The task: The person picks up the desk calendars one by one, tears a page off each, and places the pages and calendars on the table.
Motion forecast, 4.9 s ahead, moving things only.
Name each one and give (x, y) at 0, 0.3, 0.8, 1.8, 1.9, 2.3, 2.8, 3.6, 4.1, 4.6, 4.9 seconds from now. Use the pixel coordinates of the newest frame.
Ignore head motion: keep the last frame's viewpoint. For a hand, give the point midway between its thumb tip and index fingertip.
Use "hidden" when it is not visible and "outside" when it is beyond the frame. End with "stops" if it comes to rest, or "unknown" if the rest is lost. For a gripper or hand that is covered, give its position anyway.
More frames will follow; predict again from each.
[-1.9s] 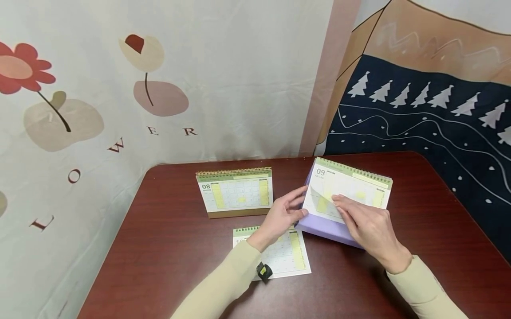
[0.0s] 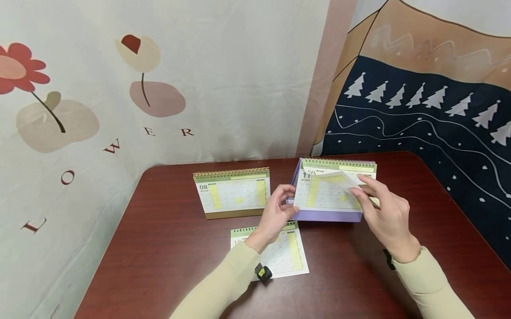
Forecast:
purple desk calendar: (333, 191) (332, 191) (329, 193) (331, 196) (331, 197) (331, 196) (332, 196) (334, 198) (330, 199) (322, 200) (324, 196)
calendar page marked 09: (337, 173) (339, 175) (344, 170) (354, 163) (355, 161) (364, 157) (371, 152) (431, 140) (422, 138) (437, 130) (428, 139)
left hand: (291, 201) (290, 202) (289, 203) (291, 205) (291, 205) (291, 206) (289, 209) (288, 211) (286, 213) (276, 211) (282, 209)
right hand: (351, 187) (354, 183) (365, 168) (371, 150) (371, 146) (378, 140) (393, 133) (460, 126) (447, 125) (472, 117) (456, 125)

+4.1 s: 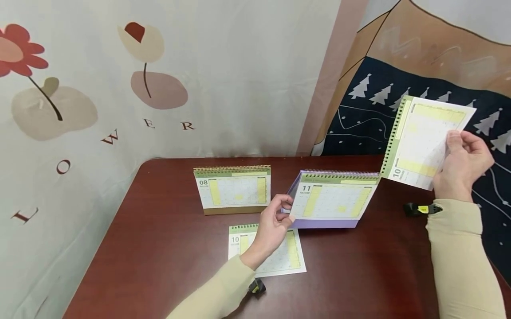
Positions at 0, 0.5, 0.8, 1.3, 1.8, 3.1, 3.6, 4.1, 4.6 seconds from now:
purple desk calendar: (331, 199) (323, 200) (326, 196) (328, 192) (327, 189) (329, 185) stops
calendar page marked 09: (426, 142) (442, 135) (432, 144) (418, 159) (392, 189) (341, 228) (339, 233) (339, 239) (340, 242)
left hand: (287, 212) (277, 210) (282, 208) (286, 204) (286, 202) (288, 197) stops
right hand: (451, 129) (477, 123) (462, 130) (448, 152) (420, 187) (350, 234) (337, 253) (333, 265) (331, 270)

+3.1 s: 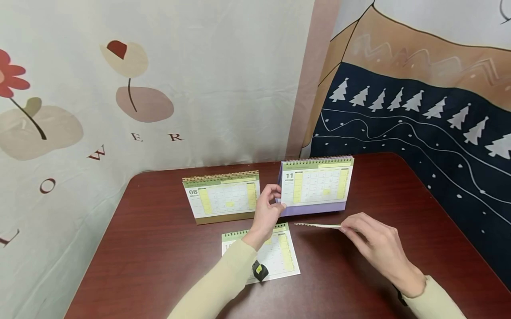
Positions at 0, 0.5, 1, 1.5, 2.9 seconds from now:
calendar page marked 09: (327, 226) (327, 232) (328, 237) (329, 240) (328, 242)
right hand: (337, 232) (326, 251) (323, 263) (322, 269) (320, 257)

